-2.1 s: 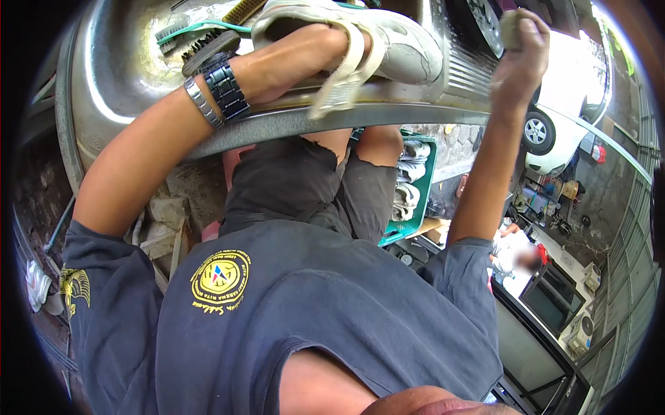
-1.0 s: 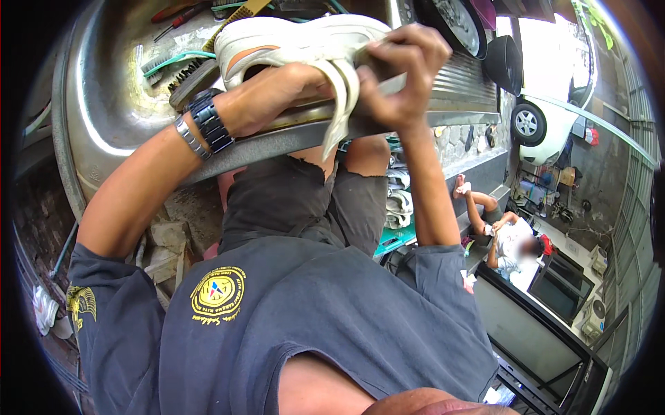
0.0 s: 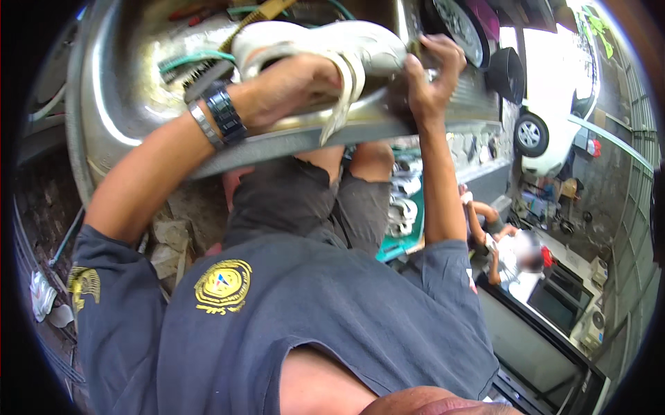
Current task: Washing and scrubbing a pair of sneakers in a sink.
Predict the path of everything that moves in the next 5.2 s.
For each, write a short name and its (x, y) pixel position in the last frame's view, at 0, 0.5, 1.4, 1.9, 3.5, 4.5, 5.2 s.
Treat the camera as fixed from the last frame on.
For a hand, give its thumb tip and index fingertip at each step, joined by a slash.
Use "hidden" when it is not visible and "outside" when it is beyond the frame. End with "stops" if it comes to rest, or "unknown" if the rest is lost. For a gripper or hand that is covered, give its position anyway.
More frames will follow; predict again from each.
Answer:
white sneaker: (320, 50) (271, 8) (279, 12) outside outside hidden outside
small scouring sponge: (424, 57) (337, 3) hidden outside hidden hidden hidden
left hand: (340, 79)/(358, 88) (307, 10)/(329, 12) (270, 39)/(279, 39) outside unknown

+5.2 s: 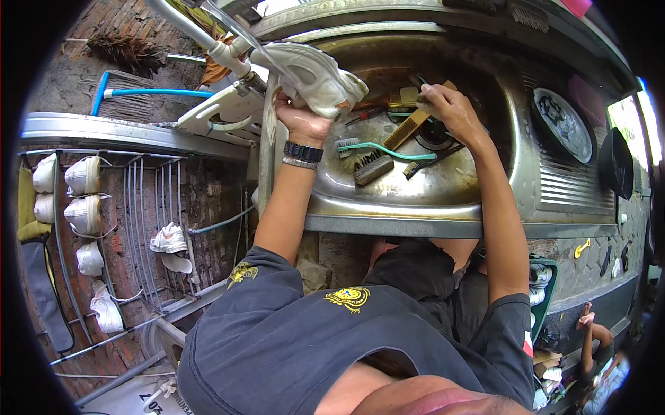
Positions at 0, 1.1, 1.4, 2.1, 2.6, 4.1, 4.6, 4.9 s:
white sneaker: (310, 78) (407, 110) (406, 102) (407, 101) (404, 99) (403, 95) (412, 171) (415, 170)
left hand: (282, 84)/(299, 63) (319, 59)/(344, 71) (265, 68)/(270, 62) (251, 77)/(259, 66) (262, 68)/(259, 52) (376, 86)/(392, 80) (379, 86)/(396, 88) (421, 145)/(429, 131)
right hand: (423, 90)/(423, 100) (450, 76)/(438, 83) (456, 73)/(437, 78) (461, 74)/(442, 77) (459, 70)/(440, 76) (426, 103)/(424, 83) (423, 175)/(429, 155) (401, 146)/(411, 137)

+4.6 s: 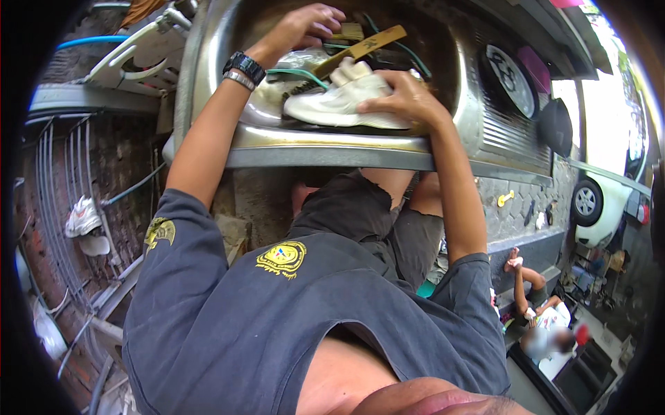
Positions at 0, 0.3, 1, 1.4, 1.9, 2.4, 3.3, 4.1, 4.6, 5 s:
white sneaker: (348, 104) (351, 103) (351, 103) (351, 103) (351, 103) (359, 105) (368, 113) (355, 113) stops
short wooden scrub brush with dark bristles: hidden hidden hidden hidden (403, 55) (456, 78) (536, 82) (361, 106) (350, 109) (407, 96)
left hand: (327, 13)/(342, 20) (363, 76)/(369, 66) (332, 28)/(343, 33) (337, 34)/(346, 43) (347, 58)/(347, 62) (370, 76)/(373, 72) (385, 90)/(382, 101) (376, 86)/(388, 92) (379, 83)/(386, 81) (376, 80)/(384, 80)
right hand: (362, 107)/(367, 89) (348, 71)/(358, 64) (283, 114)/(289, 96) (281, 117)/(287, 96) (442, 61)/(420, 35) (478, 71)/(461, 62) (520, 76)/(535, 74) (348, 126)/(360, 92) (339, 130)/(356, 102) (393, 101)/(415, 85)

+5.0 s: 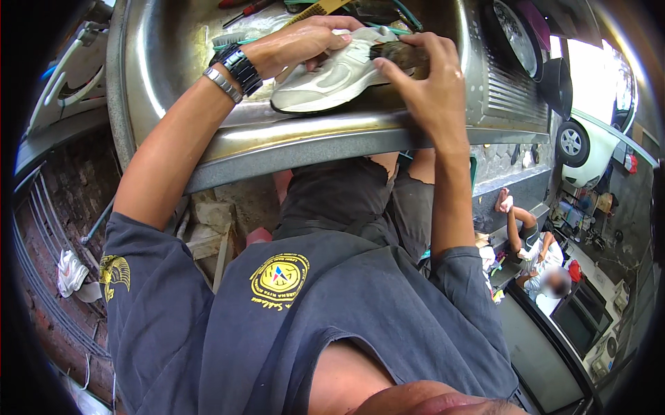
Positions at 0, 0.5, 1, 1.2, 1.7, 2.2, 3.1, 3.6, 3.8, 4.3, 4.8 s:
white sneaker: (335, 75) (328, 75) (314, 75) (316, 79) (315, 74) (355, 44) (397, 63) (343, 36) (317, 39) (324, 52) (325, 48)
short wooden scrub brush with dark bristles: (400, 58) (400, 67) (396, 64) (407, 59) (378, 63) (434, 57) (467, 45) (426, 37) (421, 38) (377, 51) (391, 69)
left hand: (355, 39)/(363, 35) (354, 43)/(363, 37) (339, 45)/(335, 44) (334, 57)/(325, 48) (352, 34)/(345, 46) outside/(340, 5) (351, 83)/(356, 73) (339, 63)/(317, 36) (319, 75)/(285, 52) (340, 46)/(306, 56) (340, 39)/(331, 48)
right hand: (381, 64)/(407, 42) (380, 74)/(405, 52) (374, 74)/(400, 51) (385, 63)/(409, 46) (359, 74)/(382, 50) (411, 66)/(435, 41) (462, 52)/(477, 31) (425, 41)/(434, 28) (417, 44)/(426, 30) (370, 65)/(379, 36) (384, 91)/(392, 64)

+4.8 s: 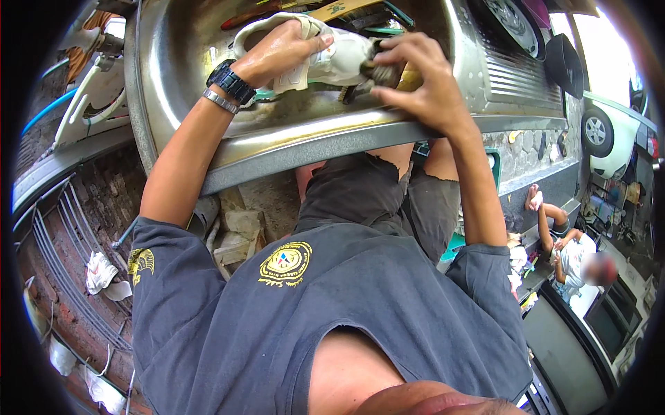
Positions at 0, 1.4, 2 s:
white sneaker: (317, 54) (294, 64) (329, 48)
short wooden scrub brush with dark bristles: (384, 65) (140, 14) (169, 18)
left hand: (335, 43)/(329, 53) (348, 58)/(347, 42) (353, 59)/(321, 57)
right hand: (381, 88)/(384, 60) (136, 37)/outside outside/(152, 22)

